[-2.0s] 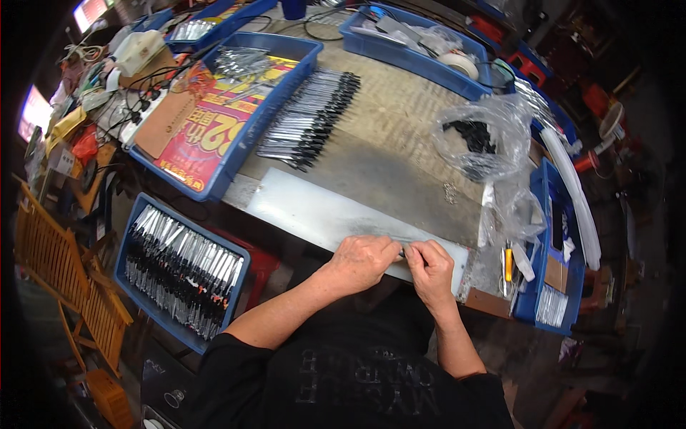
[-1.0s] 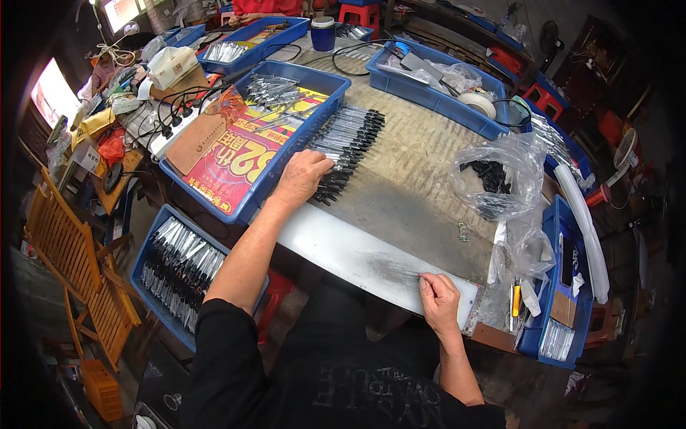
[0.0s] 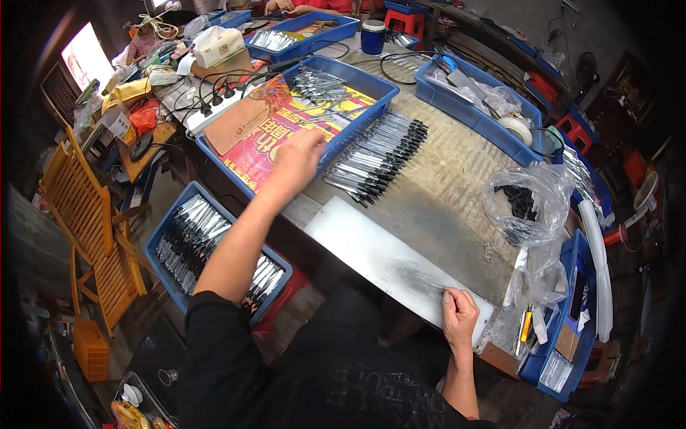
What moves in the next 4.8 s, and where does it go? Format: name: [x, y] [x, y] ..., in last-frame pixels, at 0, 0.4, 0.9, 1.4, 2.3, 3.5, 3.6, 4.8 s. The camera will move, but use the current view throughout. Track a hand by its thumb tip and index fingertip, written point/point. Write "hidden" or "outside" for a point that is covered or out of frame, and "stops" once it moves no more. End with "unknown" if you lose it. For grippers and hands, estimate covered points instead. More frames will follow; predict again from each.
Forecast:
left hand: [321, 146]/[322, 140] [310, 173]/[312, 171] [314, 169]/[326, 156] [319, 132]/[315, 113] [304, 146]/[303, 145] [330, 93]/[322, 73] [327, 96]/[318, 78] [318, 90]/[318, 85]
right hand: [447, 292]/[447, 289] [447, 293]/[448, 290] [445, 297]/[446, 292] [446, 300]/[447, 297] [449, 301]/[449, 300] [443, 309]/[444, 305] stops

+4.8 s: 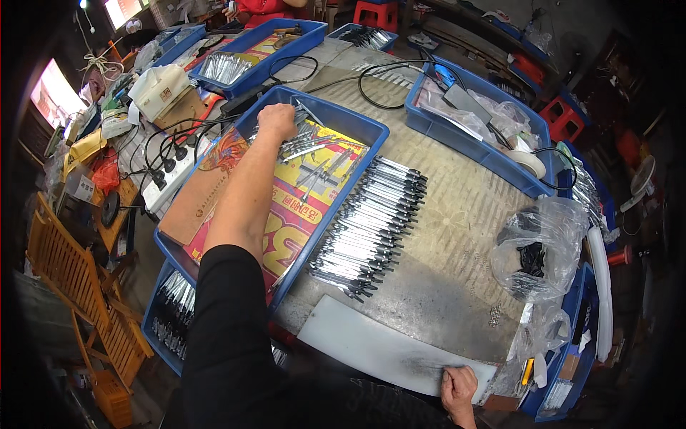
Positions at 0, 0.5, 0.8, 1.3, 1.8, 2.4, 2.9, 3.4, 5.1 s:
bunch of clear pen barrels: [281, 129] [278, 126] [283, 119] [264, 130] [275, 235] [278, 254] [278, 258] [271, 260] [262, 292]
left hand: [288, 127]/[286, 119] [288, 126]/[288, 116] [290, 117]/[290, 107] [274, 132]/[266, 119] [288, 239]/[282, 222] [288, 255]/[286, 235] [280, 264]/[280, 235] [281, 257]/[275, 232] [373, 311]/[373, 300]

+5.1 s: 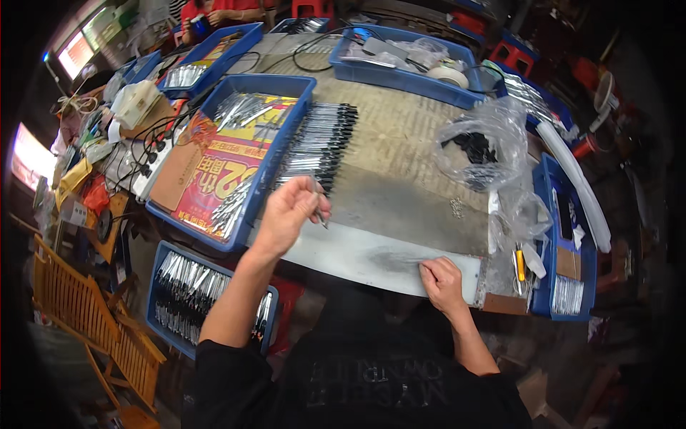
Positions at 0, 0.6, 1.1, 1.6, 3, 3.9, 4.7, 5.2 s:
clear pen barrel with dark tip: [318, 207] [401, 245] [410, 249] [412, 258] [377, 250] [376, 255] stops
bunch of silvery pen refills: [564, 297] [564, 297] [564, 297] [564, 297] [545, 291] stops
left hand: [318, 193]/[319, 188] [403, 240]/[403, 236] [415, 249]/[412, 238] [420, 256]/[418, 255] [381, 245]/[380, 246] stops
right hand: [424, 267]/[425, 264] [413, 266]/[409, 266] [413, 271]/[412, 273] [417, 277]/[422, 275] [544, 281]/[551, 283] [546, 282]/[552, 275] [544, 274]/[545, 267] [544, 276]/[546, 266]

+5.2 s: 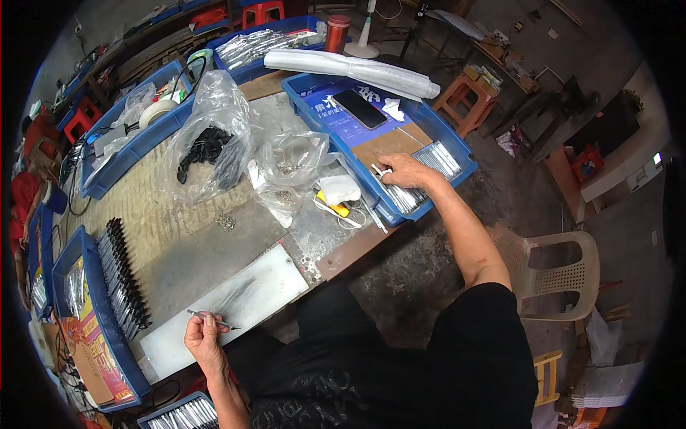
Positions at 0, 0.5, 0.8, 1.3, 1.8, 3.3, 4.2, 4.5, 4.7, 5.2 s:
bunch of silvery pen refills: [397, 187] [397, 187] [395, 185] [399, 183] [403, 183] [297, 234] [294, 239] stops
right hand: [384, 180]/[381, 167] [383, 178]/[381, 169] [384, 178]/[382, 168] [393, 180]/[387, 174] [396, 178]/[393, 174] [288, 226]/[288, 218] [293, 231]/[281, 207] [303, 215]/[297, 205] [317, 207]/[310, 203] [313, 237]/[315, 231]

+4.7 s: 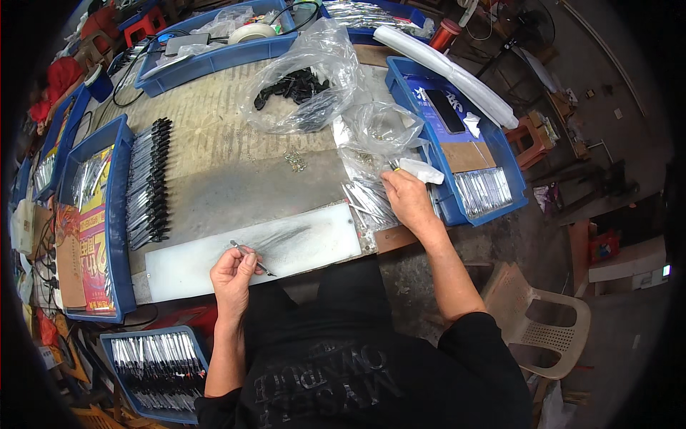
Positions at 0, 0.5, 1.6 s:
clear pen barrel with dark tip: [251, 258] hidden [296, 253]
single pen refill: hidden [371, 208] [311, 247]
right hand: [389, 182]/[384, 175] [374, 208]/[378, 203] [315, 255]/[317, 256]

